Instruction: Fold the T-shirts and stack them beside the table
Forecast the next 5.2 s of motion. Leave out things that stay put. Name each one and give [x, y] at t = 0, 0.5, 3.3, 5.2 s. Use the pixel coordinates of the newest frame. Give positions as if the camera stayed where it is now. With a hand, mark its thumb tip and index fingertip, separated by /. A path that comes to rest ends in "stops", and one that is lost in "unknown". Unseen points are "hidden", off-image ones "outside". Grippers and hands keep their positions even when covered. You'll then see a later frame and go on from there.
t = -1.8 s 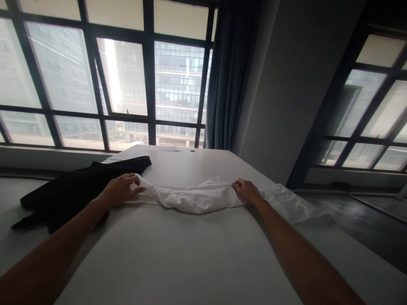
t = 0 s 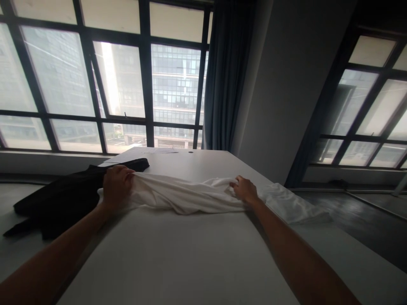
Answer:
white T-shirt: [184, 195] [185, 206] [185, 184] [184, 193]
left hand: [132, 175]/[134, 175] [145, 193]/[144, 189] [163, 177]/[161, 174] [121, 199]/[118, 195]
right hand: [231, 185]/[234, 183] [234, 198]/[234, 188] [221, 180]/[221, 177] [246, 195]/[249, 192]

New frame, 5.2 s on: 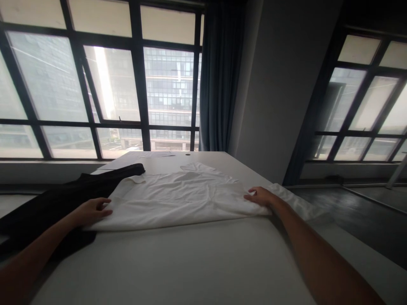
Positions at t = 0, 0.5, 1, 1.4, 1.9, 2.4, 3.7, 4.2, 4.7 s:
white T-shirt: [181, 200] [180, 201] [181, 206] [181, 211] [176, 207] [177, 207] [175, 214] [169, 222] [164, 213]
right hand: [246, 198]/[248, 194] [243, 189]/[244, 188] [254, 217]/[255, 209] [244, 201]/[243, 193] [238, 174]/[238, 172] [224, 202]/[227, 194] [225, 200]/[229, 195] [203, 177]/[206, 177] [196, 171]/[194, 168]

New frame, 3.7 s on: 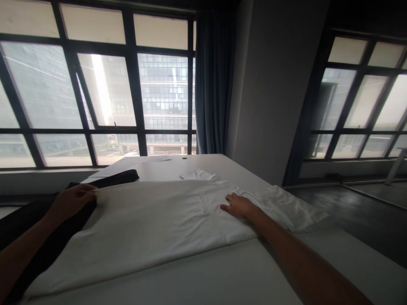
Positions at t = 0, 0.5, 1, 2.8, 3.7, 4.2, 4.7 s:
white T-shirt: [167, 225] [162, 233] [156, 222] [166, 232] [169, 232] [171, 233] [173, 231]
left hand: [94, 192]/[95, 191] [99, 215]/[102, 209] [98, 207]/[101, 210] [89, 220]/[91, 220] [70, 249]/[82, 231] [72, 245]/[84, 233] [75, 238]/[78, 232]
right hand: [221, 206]/[226, 199] [198, 182]/[202, 181] [191, 175]/[189, 172] [236, 217]/[235, 216] [259, 219]/[266, 215] [265, 213]/[274, 211] unknown

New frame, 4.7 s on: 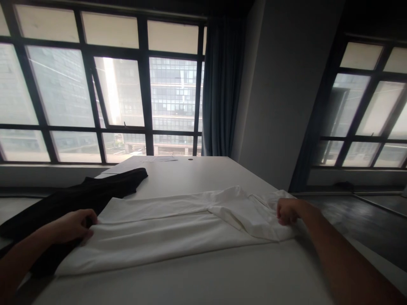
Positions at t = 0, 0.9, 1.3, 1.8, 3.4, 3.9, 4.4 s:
white T-shirt: [181, 227] [177, 223] [185, 224] [183, 223] [173, 226] [168, 213] [165, 210]
left hand: [95, 226]/[98, 221] [208, 224]/[208, 218] [239, 223]/[237, 225] [230, 223]/[239, 223] [126, 196]/[123, 200] [122, 196]/[117, 203] [119, 203]/[117, 204]

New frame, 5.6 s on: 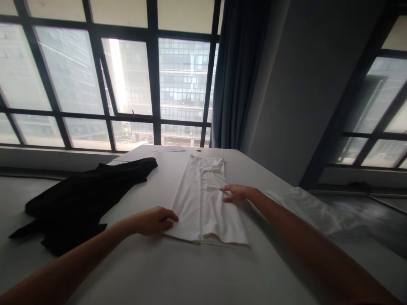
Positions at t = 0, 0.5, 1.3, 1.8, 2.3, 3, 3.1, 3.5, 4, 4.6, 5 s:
white T-shirt: [203, 195] [217, 201] [225, 222] [214, 208] [214, 207] [213, 209] [213, 209] [217, 222] [203, 208] [204, 206] [201, 204]
left hand: [171, 225]/[176, 221] [179, 226]/[189, 224] [186, 245]/[185, 240] [186, 211]/[184, 203] [190, 213]/[189, 200] [172, 222]/[183, 215] [174, 221]/[186, 218] [182, 219]/[185, 219] [180, 207]/[175, 193] [175, 201]/[178, 199] [196, 202]/[193, 193]
right hand: [223, 202]/[219, 190] [257, 222]/[237, 204] [267, 236]/[264, 237] [238, 207]/[234, 197] [232, 202]/[228, 194] [249, 218]/[234, 202] [246, 220]/[232, 207] [248, 211]/[246, 213] [227, 204]/[226, 196] [232, 200]/[228, 201] [201, 200]/[203, 190]

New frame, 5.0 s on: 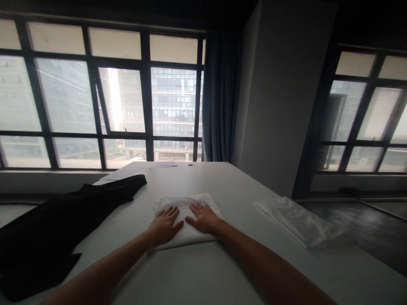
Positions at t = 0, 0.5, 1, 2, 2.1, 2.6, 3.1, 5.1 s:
white T-shirt: [185, 219] [184, 219] [186, 217] [247, 190] [247, 191] [247, 192] [247, 192] hidden
black T-shirt with pink lettering: [67, 218] [67, 218] [67, 218] [67, 218] [67, 218] [87, 204] [172, 212] [166, 195]
left hand: [182, 218]/[180, 208] [175, 208]/[169, 200] [147, 217]/[147, 212] [145, 213]/[146, 211] [131, 206]/[131, 202] [141, 180]/[140, 183] [122, 217]/[123, 205] [107, 167]/[102, 163]
right hand: [187, 215]/[190, 204] [194, 202]/[200, 195] [188, 234]/[183, 222] [267, 195]/[265, 197] [266, 194]/[263, 195] [216, 203]/[212, 194] [222, 196]/[221, 198] [238, 164]/[237, 163]

